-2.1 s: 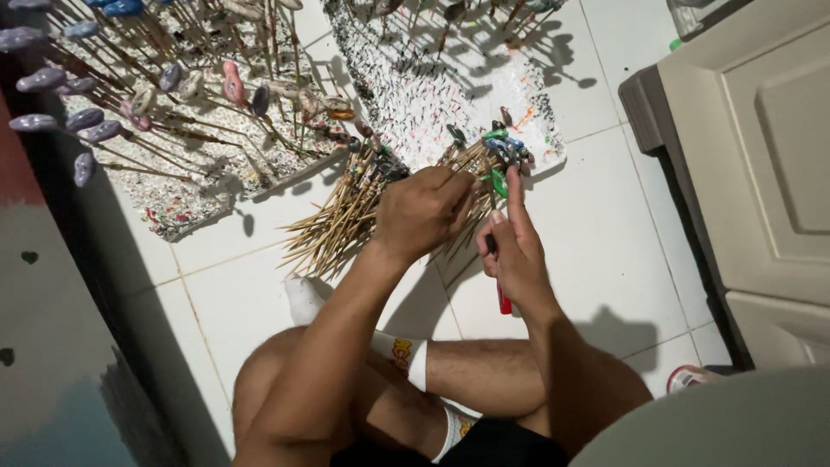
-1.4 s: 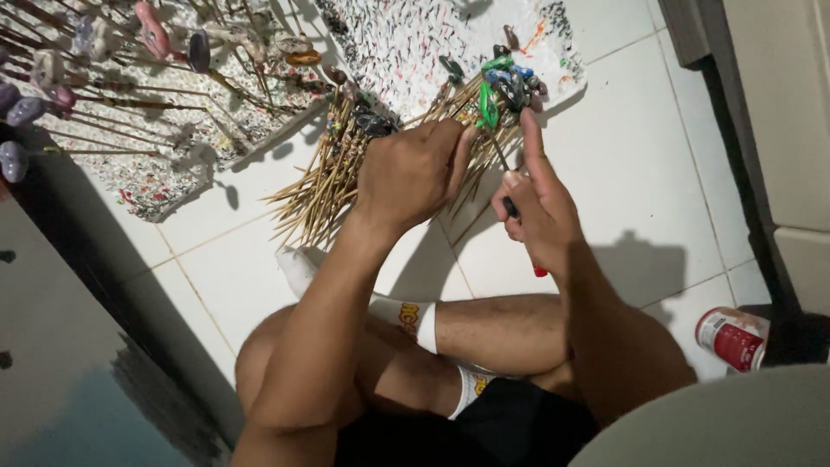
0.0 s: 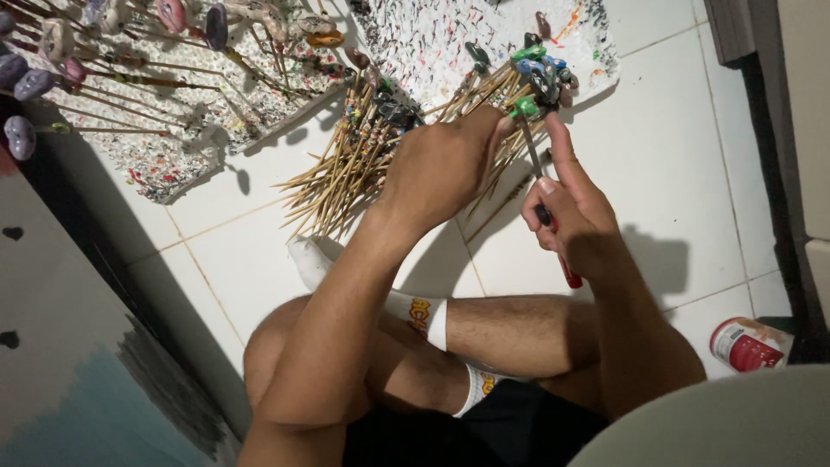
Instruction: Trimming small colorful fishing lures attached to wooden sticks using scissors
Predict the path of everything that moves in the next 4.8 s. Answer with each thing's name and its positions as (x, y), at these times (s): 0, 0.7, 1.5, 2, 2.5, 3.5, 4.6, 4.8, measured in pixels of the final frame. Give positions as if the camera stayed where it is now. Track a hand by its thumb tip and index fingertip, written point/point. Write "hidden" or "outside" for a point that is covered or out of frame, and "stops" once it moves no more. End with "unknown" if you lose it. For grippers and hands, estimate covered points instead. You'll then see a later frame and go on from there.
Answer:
red-handled utility knife: (545, 201) (541, 197) (582, 166) (588, 164) (596, 161) (601, 169) (609, 163) (611, 162)
green lure on a wooden stick: (524, 108) (539, 124) (554, 157) (561, 158) (565, 160) (564, 164) (553, 149) (555, 148)
left hand: (500, 131)/(489, 140) (497, 140)/(499, 135) (539, 181)/(526, 172) (538, 180)/(537, 176) (544, 185)/(545, 173) (530, 165)/(520, 175) (538, 163)/(539, 148) (535, 158)/(531, 164)
right hand: (550, 184)/(551, 120) (543, 170)/(546, 110) (563, 157)/(549, 145) (569, 155)/(556, 135) (575, 154)/(564, 127) (569, 166)/(574, 136) stops

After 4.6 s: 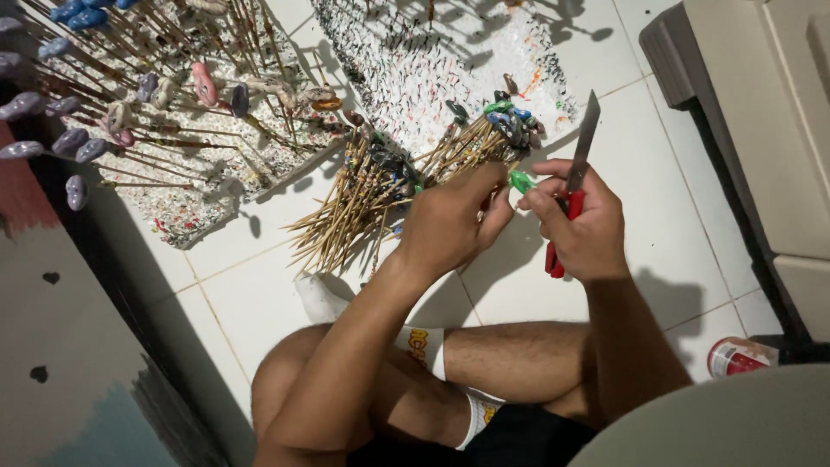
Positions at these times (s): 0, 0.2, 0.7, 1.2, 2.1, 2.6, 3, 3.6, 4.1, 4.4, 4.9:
red-handled utility knife: (572, 191) (574, 190) (531, 218) (523, 220) (527, 214) (546, 215) (565, 195) (565, 195) (554, 204) (564, 197) (527, 227)
green lure on a wooden stick: (521, 182) (523, 180) (509, 173) (501, 155) (521, 175) (518, 168) (521, 189) (522, 185) (515, 192) (515, 185) (505, 166)
left hand: (508, 194)/(507, 180) (504, 189)/(502, 195) (492, 188)/(477, 188) (480, 173)/(477, 176) (494, 189)/(488, 194) (494, 183)/(496, 178) (503, 197)/(501, 190) (506, 199)/(503, 187) (504, 193)/(494, 194) (502, 192)/(497, 191) (487, 180)/(479, 170)
right hand: (536, 194)/(540, 170) (538, 193)/(540, 172) (535, 220)/(529, 164) (528, 213)/(521, 165) (532, 196)/(534, 146) (548, 191)/(537, 147) (533, 193)/(527, 180) (532, 194)/(530, 182) (519, 199)/(524, 188) (525, 193)/(526, 183) (529, 212)/(530, 160)

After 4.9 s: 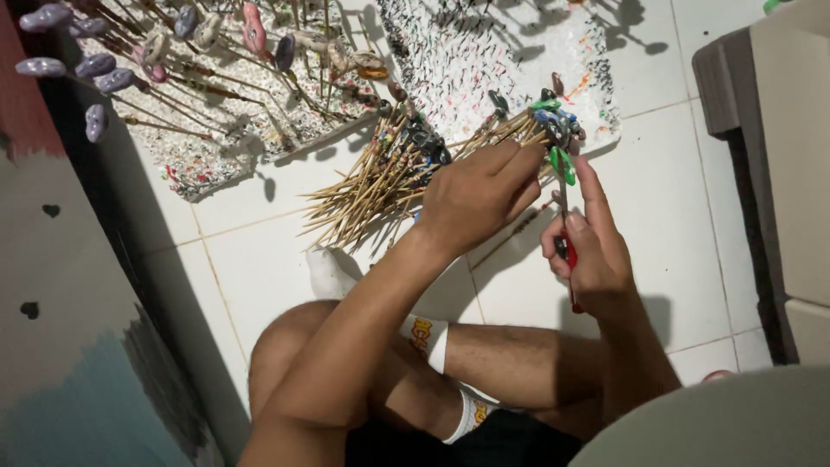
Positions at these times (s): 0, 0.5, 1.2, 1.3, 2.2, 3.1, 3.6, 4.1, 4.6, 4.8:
red-handled utility knife: (567, 231) (558, 231) (576, 222) (584, 221) (641, 175) (614, 151) outside outside outside outside
green lure on a wooden stick: (562, 165) (553, 154) (587, 186) (571, 174) (610, 145) hidden hidden hidden outside outside
left hand: (540, 177)/(532, 165) (534, 163)/(525, 155) (550, 194)/(551, 171) (543, 188)/(548, 164) (517, 136)/(512, 119) (500, 124)/(494, 103) (494, 109)/(484, 100) (493, 108)/(486, 96) (489, 113)/(483, 101) (491, 107)/(485, 93)
right hand: (574, 216)/(578, 164) (567, 216)/(566, 163) (587, 207)/(590, 157) (578, 213)/(589, 161) (612, 155)/(615, 136) (585, 152)/(597, 123) outside outside outside outside

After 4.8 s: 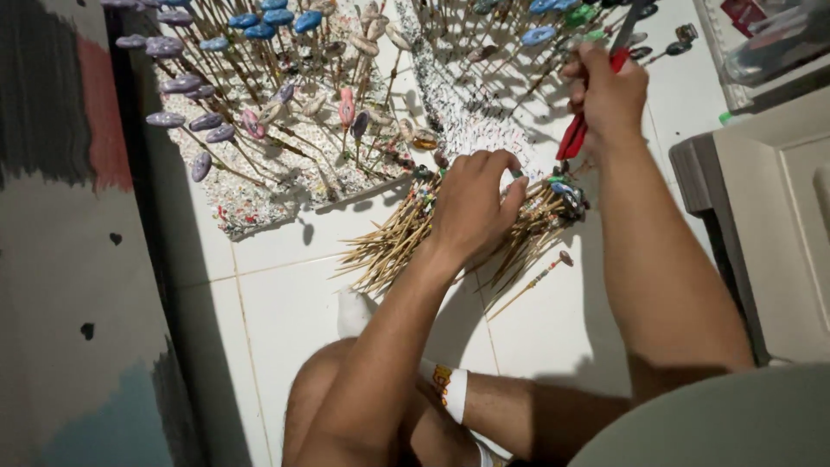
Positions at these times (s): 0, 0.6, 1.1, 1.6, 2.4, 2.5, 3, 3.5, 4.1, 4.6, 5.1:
red-handled utility knife: (615, 61) (639, 276) (595, 272) (569, 289) (564, 286) (564, 286) (563, 285) (570, 283) (565, 276) stops
brownish-mauve lure on a wooden stick: hidden (609, 264) (576, 246) (581, 221) (574, 216) (573, 215) (572, 213) (582, 223) (580, 224) (568, 228) (573, 231)
left hand: (519, 182)/(512, 171) (582, 265)/(583, 248) (550, 256)/(554, 247) (541, 238)/(542, 227) (548, 225)/(543, 217) (546, 222)/(540, 215) (543, 217)/(538, 220) (546, 230)/(545, 235) (543, 236)/(542, 238) (533, 229)/(529, 233) (538, 231)/(543, 226)
right hand: (590, 49)/(579, 53) (624, 264)/(610, 265) (602, 264)/(581, 242) (578, 281)/(580, 242) (571, 279)/(570, 241) (571, 278)/(569, 240) (570, 277)/(567, 238) (580, 266)/(577, 229) (574, 261)/(577, 225) stops

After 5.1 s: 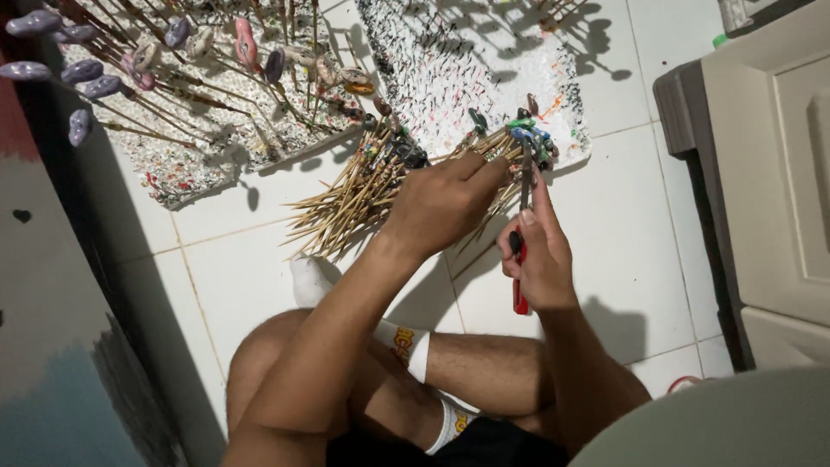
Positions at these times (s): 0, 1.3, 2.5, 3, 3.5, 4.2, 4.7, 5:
red-handled utility knife: (523, 231) (529, 239) (520, 232) (524, 235) (527, 236) (526, 231) (580, 220) (572, 220)
brownish-mauve lure on a wooden stick: (529, 175) (526, 166) (517, 156) (517, 154) (522, 160) (530, 179) (544, 209) (544, 209)
left hand: (490, 176)/(497, 171) (494, 173)/(499, 177) (481, 165)/(467, 174) (481, 171)/(474, 173) (479, 174)/(483, 171) (495, 172)/(488, 179) (525, 221)/(528, 207) (528, 221)/(525, 214)
right hand: (529, 213)/(536, 170) (536, 221)/(541, 175) (525, 220)/(531, 178) (530, 223)/(531, 180) (531, 225)/(531, 184) (529, 220)/(528, 179) (554, 216)/(546, 205) (549, 214)/(541, 203)

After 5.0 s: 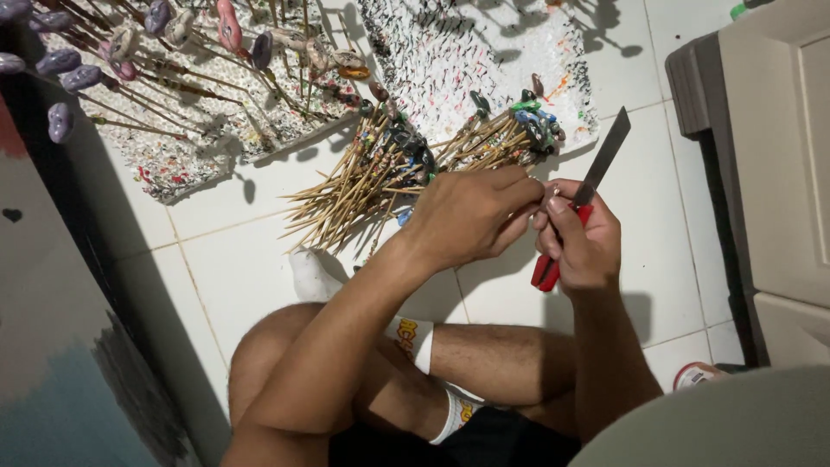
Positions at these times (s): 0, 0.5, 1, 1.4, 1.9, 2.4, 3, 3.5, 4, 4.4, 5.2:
red-handled utility knife: (581, 205) (583, 201) (589, 201) (606, 197) (601, 197) (602, 199) (541, 229) (532, 228) (530, 226) (529, 224) (577, 212)
brownish-mauve lure on a wooden stick: (551, 195) (552, 196) (558, 203) (566, 197) (551, 203) (551, 198) (527, 156) (526, 148) (524, 149) (535, 170) (549, 190)
left hand: (533, 209)/(530, 201) (532, 212)/(533, 203) (541, 212)/(544, 206) (551, 203)/(551, 198) (543, 212)/(538, 213) (528, 209)/(526, 201) (505, 175)/(502, 160) (498, 162)/(494, 157) (497, 164)/(493, 161) (502, 179)/(504, 174) (527, 201)/(529, 192)
right hand: (556, 200)/(547, 187) (556, 200)/(551, 177) (568, 193)/(554, 183) (573, 192)/(566, 182) (565, 190)/(559, 192) (558, 192)/(560, 182) (551, 222)/(541, 179) (540, 220)/(530, 182) (538, 217)/(531, 177) (538, 204)/(530, 165) (552, 206)/(557, 173)

